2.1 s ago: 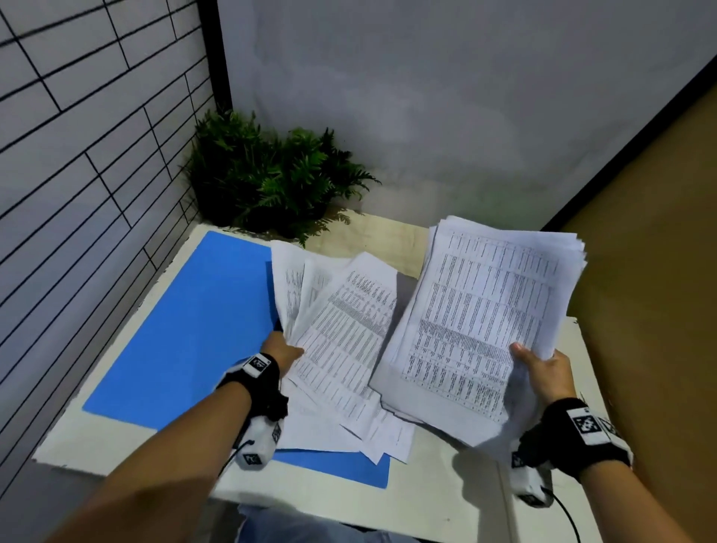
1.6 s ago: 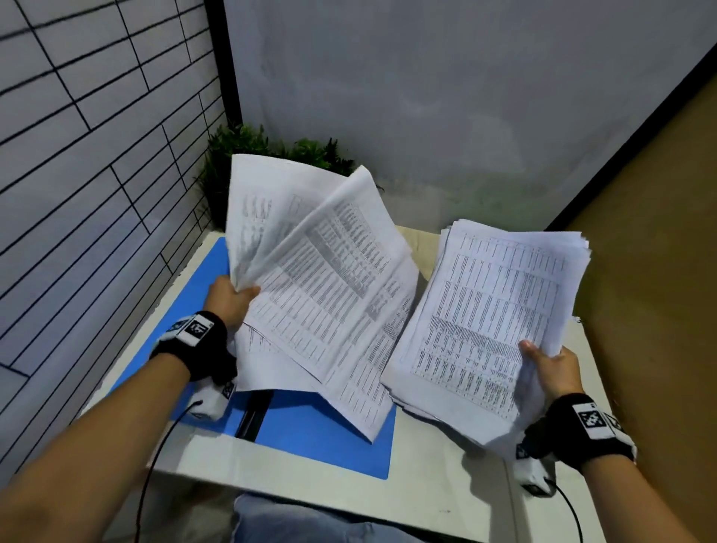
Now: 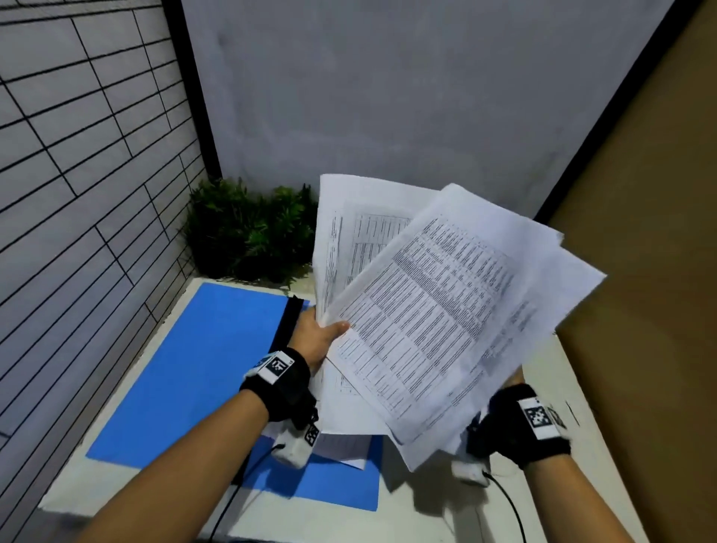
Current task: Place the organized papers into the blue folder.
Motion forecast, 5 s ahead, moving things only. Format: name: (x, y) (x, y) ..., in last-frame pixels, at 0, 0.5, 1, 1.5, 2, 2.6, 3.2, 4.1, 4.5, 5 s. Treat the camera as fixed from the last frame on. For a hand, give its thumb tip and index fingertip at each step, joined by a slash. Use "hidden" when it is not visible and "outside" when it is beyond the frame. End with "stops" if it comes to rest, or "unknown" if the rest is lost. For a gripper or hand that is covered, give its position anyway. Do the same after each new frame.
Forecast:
stack of printed papers: hidden (424, 274) (399, 305) (399, 351) (427, 363) (427, 342) (415, 350) (410, 341) (402, 345) (402, 343)
fanned bunch of printed sheets: (426, 308) (424, 269) hidden hidden hidden hidden hidden hidden hidden hidden
single printed sheet: (345, 448) (345, 448) (345, 448) (345, 448) (319, 406) hidden hidden hidden hidden hidden
left hand: (347, 324)/(340, 311) (339, 304)/(327, 294) (350, 325)/(344, 313) (323, 331)/(320, 335) (316, 396)/(295, 384) (382, 350)/(377, 325) (377, 321)/(355, 276) (380, 311)/(368, 280) (380, 323)/(367, 288) (378, 311)/(360, 294)

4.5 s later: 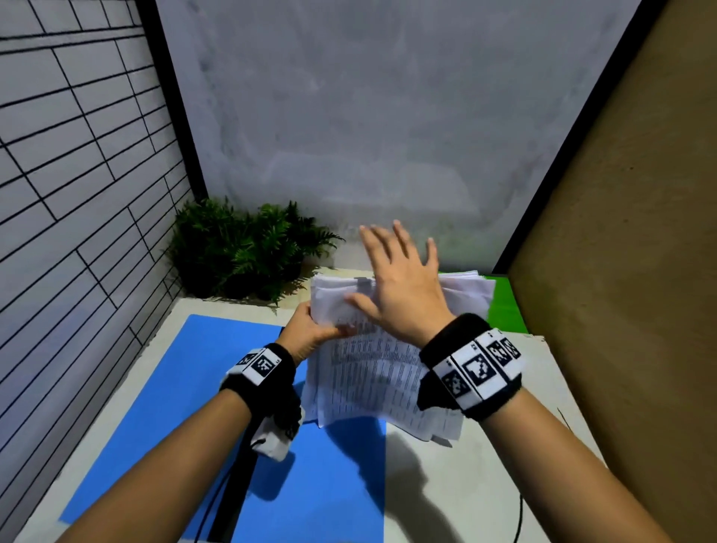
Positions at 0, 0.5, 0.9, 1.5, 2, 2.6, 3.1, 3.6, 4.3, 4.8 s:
stack of printed papers: (387, 358) (387, 357) (394, 354) (389, 354) (387, 353) (393, 341) (395, 353) (390, 352) (379, 350) (372, 353)
left hand: (363, 337)/(350, 302) (361, 325)/(345, 309) (361, 331)/(347, 310) (368, 340)/(351, 313) (365, 329)/(348, 312) (359, 311)/(343, 287) (336, 275)/(345, 268) (351, 323)/(344, 304) (351, 303)/(350, 293) (330, 302)/(331, 292)
right hand: (344, 301)/(355, 235) (399, 314)/(420, 253) (479, 288)/(478, 285) (482, 299)/(481, 307) (429, 314)/(439, 303) (444, 310)/(454, 295) (472, 288)/(474, 305) (427, 334)/(437, 310) (378, 303)/(391, 290) (434, 307)/(441, 310)

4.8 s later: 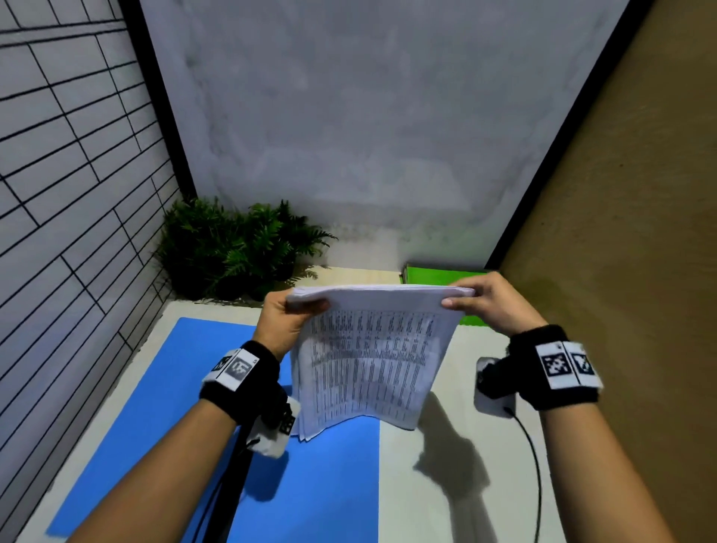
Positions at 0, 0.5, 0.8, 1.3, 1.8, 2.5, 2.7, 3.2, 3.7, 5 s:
stack of printed papers: (370, 356) (375, 338) (374, 357) (378, 354) (366, 305) (367, 355) (367, 361) (358, 366) (350, 369) (358, 352)
left hand: (326, 305)/(327, 295) (334, 322)/(324, 298) (336, 345)/(330, 325) (311, 269)/(316, 264) (319, 286)/(314, 286) (322, 306)/(329, 275) (334, 303)/(320, 326) (303, 284)/(308, 293) (261, 290)/(252, 327) (296, 274)/(298, 288)
right hand: (431, 309)/(438, 311) (425, 327)/(427, 322) (411, 357)/(416, 337) (430, 328)/(425, 324) (413, 349)/(417, 348) (427, 348)/(424, 347) (408, 352)/(411, 346) (409, 339)/(437, 344) (441, 336)/(441, 328) (420, 310)/(421, 294)

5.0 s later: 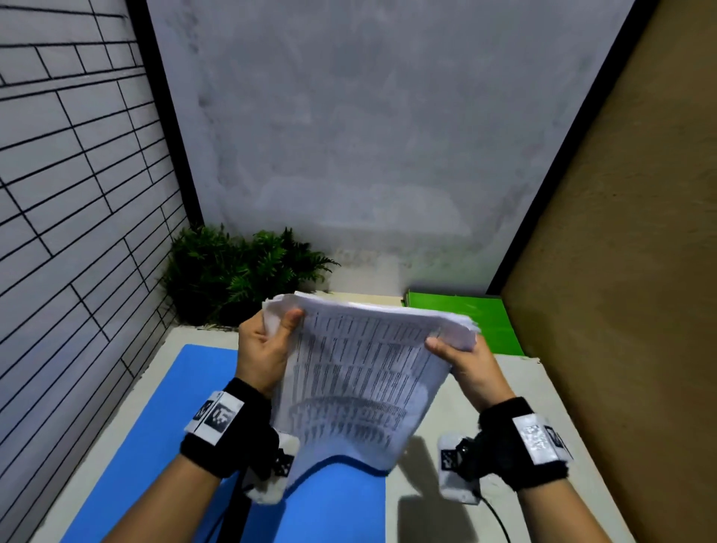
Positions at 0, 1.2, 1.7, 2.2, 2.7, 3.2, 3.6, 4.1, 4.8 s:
stack of printed papers: (358, 383) (370, 401) (377, 404) (366, 385) (385, 390) (392, 393) (375, 359) (389, 375) (382, 409)
left hand: (298, 305)/(299, 319) (341, 368)/(327, 339) (379, 318)/(377, 325) (308, 294)/(317, 301) (280, 345)/(284, 338) (372, 318)/(383, 317) (324, 307)/(333, 302) (340, 352)/(318, 316) (352, 384)/(348, 351)
right hand: (419, 340)/(421, 324) (417, 372)/(430, 341) (369, 345)/(381, 339) (431, 387)/(459, 380) (464, 337)/(474, 333) (415, 324)/(421, 322) (443, 339)/(472, 339) (438, 358)/(443, 348) (425, 382)/(418, 358)

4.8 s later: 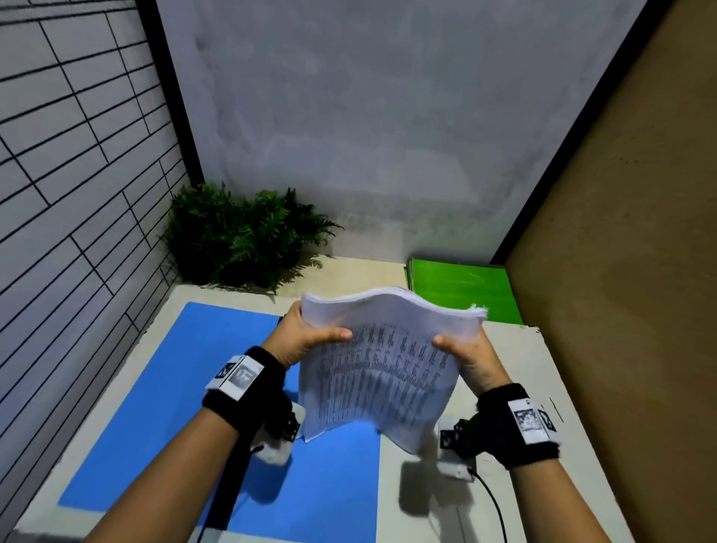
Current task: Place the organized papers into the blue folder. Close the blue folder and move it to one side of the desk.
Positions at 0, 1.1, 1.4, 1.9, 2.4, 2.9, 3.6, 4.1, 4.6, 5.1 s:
stack of printed papers: (383, 365) (331, 419) (318, 424) (333, 418) (384, 420) hidden hidden hidden hidden hidden
blue folder with black spine: (247, 414) (248, 428) (249, 429) (267, 426) (320, 418) (337, 424) (335, 426) (340, 427) (396, 405) (479, 412)
left hand: (354, 340)/(351, 309) (171, 422)/(131, 397) (166, 434)/(110, 414) (154, 419)/(151, 410) (280, 418)/(258, 403) (300, 428)/(266, 410) (298, 428)/(267, 411) (305, 426)/(266, 414) (352, 411)/(335, 394) (446, 437)/(424, 404)
right hand: (426, 342)/(421, 319) (362, 428)/(378, 432) (350, 434)/(365, 439) (363, 422)/(383, 420) (399, 380)/(371, 405) (392, 412)/(400, 414) (379, 438)/(402, 422) (389, 432)/(406, 440) (459, 435)/(458, 408) (531, 435)/(543, 423)

